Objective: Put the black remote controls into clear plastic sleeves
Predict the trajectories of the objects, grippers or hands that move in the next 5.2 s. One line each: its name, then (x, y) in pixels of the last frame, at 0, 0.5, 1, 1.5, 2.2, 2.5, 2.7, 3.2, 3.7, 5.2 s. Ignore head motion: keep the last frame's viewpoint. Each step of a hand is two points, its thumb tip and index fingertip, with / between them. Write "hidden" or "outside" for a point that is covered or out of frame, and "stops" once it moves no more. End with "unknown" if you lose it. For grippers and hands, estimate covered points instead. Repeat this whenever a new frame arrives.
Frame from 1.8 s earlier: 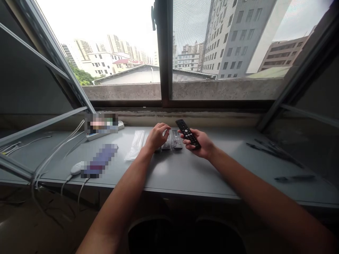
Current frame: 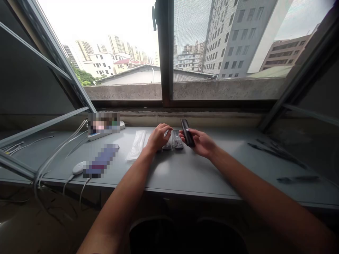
right hand: (188, 131)/(185, 128) (189, 127)/(183, 128) (189, 127)/(184, 128) (189, 128)/(182, 129) (181, 138)/(181, 132) (182, 136)/(182, 130) (184, 132)/(183, 125) (184, 138)/(184, 132) (180, 142)/(182, 139) (181, 141)/(182, 139)

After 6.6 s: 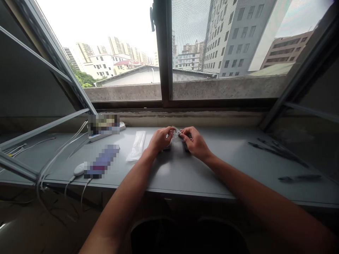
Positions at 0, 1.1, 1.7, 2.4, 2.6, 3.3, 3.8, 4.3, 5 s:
black remote control: (177, 135) (175, 133) (173, 139) (175, 140) (176, 142) (182, 145) (183, 145) (185, 151) (187, 152)
clear plastic sleeve: (176, 134) (174, 133) (173, 140) (175, 140) (175, 139) (176, 135) (174, 132) (162, 128) (163, 134)
left hand: (172, 132)/(176, 130) (175, 126)/(171, 127) (164, 121)/(165, 126) (166, 120)/(168, 129) (169, 123)/(169, 132) (172, 125)/(170, 136) (173, 126)/(171, 137) (158, 120)/(160, 125) (161, 123)/(166, 122)
right hand: (181, 134)/(183, 136) (174, 141)/(175, 146) (172, 146)/(174, 150) (173, 145)/(176, 148) (173, 143)/(176, 147) (174, 141)/(177, 145) (175, 141)/(176, 143) (173, 144)/(175, 145) (175, 147)/(170, 145)

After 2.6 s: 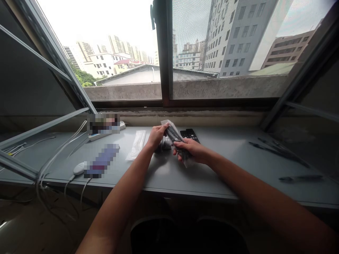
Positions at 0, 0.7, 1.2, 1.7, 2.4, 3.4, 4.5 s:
black remote control: (176, 141) (182, 144) (183, 145) (185, 151) (187, 152) (186, 170) (190, 161)
clear plastic sleeve: (175, 139) (176, 134) (174, 132) (162, 127) (162, 133) (163, 145) (142, 145)
left hand: (169, 123)/(169, 131) (172, 125)/(170, 136) (173, 126)/(171, 137) (158, 119)/(160, 124) (161, 122)/(166, 121) (156, 120)/(161, 117) (147, 137)/(137, 133)
right hand: (173, 143)/(176, 147) (174, 141)/(177, 144) (175, 141)/(176, 143) (173, 143)/(175, 145) (175, 146)/(170, 145) (181, 179)/(171, 177) (183, 166)/(171, 163)

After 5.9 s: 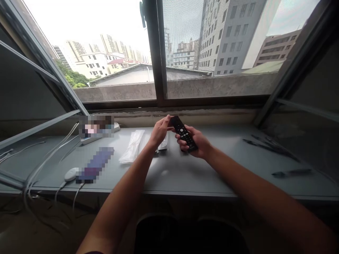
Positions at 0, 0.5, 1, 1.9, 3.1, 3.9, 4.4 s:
black remote control: (184, 134) (184, 134) (184, 133) (179, 132) (172, 135) (172, 140) (173, 140)
left hand: (171, 116)/(175, 118) (166, 126)/(169, 126) (168, 128)/(170, 129) (167, 128)/(170, 129) (162, 120)/(162, 128) (164, 130)/(166, 132) (157, 132)/(156, 127)
right hand: (183, 127)/(175, 129) (184, 127)/(177, 128) (185, 126)/(177, 128) (179, 133)/(177, 129) (171, 146)/(168, 129) (170, 150)/(167, 142) (170, 154)/(168, 146)

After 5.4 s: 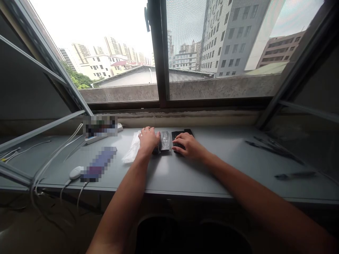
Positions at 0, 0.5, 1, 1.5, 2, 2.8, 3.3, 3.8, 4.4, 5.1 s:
black remote control: (165, 142) (165, 142) (165, 142) (165, 142) (165, 142) (165, 142) (169, 140) (169, 137) (170, 135) (177, 141)
clear plastic sleeve: (165, 140) (165, 140) (165, 140) (165, 140) (165, 140) (165, 140) (170, 140) (171, 137) (171, 137) (179, 145)
left hand: (158, 132)/(154, 129) (150, 132)/(149, 130) (152, 133)/(149, 134) (154, 132)/(149, 133) (168, 137)/(164, 134) (168, 136)/(165, 134) (161, 125)/(161, 126) (168, 125)/(162, 123) (169, 125)/(156, 116) (166, 122)/(170, 127)
right hand: (172, 148)/(171, 144) (173, 147)/(172, 144) (174, 147)/(172, 144) (173, 147)/(172, 145) (172, 150)/(172, 146) (170, 149)/(168, 152) (176, 140)/(174, 145) (180, 137)/(178, 140) (172, 138)/(171, 135) (169, 145)/(168, 150)

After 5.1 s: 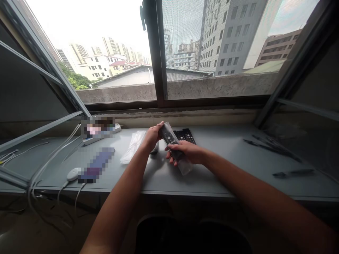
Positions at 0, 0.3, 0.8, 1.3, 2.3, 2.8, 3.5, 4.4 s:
black remote control: (172, 142) (174, 145) (177, 149) (179, 148) (184, 149) (182, 159) (182, 164) (184, 163)
clear plastic sleeve: (174, 145) (175, 145) (171, 137) (169, 131) (161, 130) (157, 138) (157, 141) (133, 144)
left hand: (164, 121)/(168, 127) (166, 121)/(169, 128) (164, 120)/(167, 128) (169, 125)/(170, 133) (163, 124)/(169, 127) (152, 122)/(158, 122) (153, 122)/(158, 122) (134, 135)/(130, 134)
right hand: (167, 145)/(166, 150) (167, 145)/(168, 148) (167, 145)/(169, 148) (169, 143)/(169, 146) (172, 143)/(164, 143) (171, 160)/(161, 161) (172, 169)/(161, 169) (172, 167)/(163, 165)

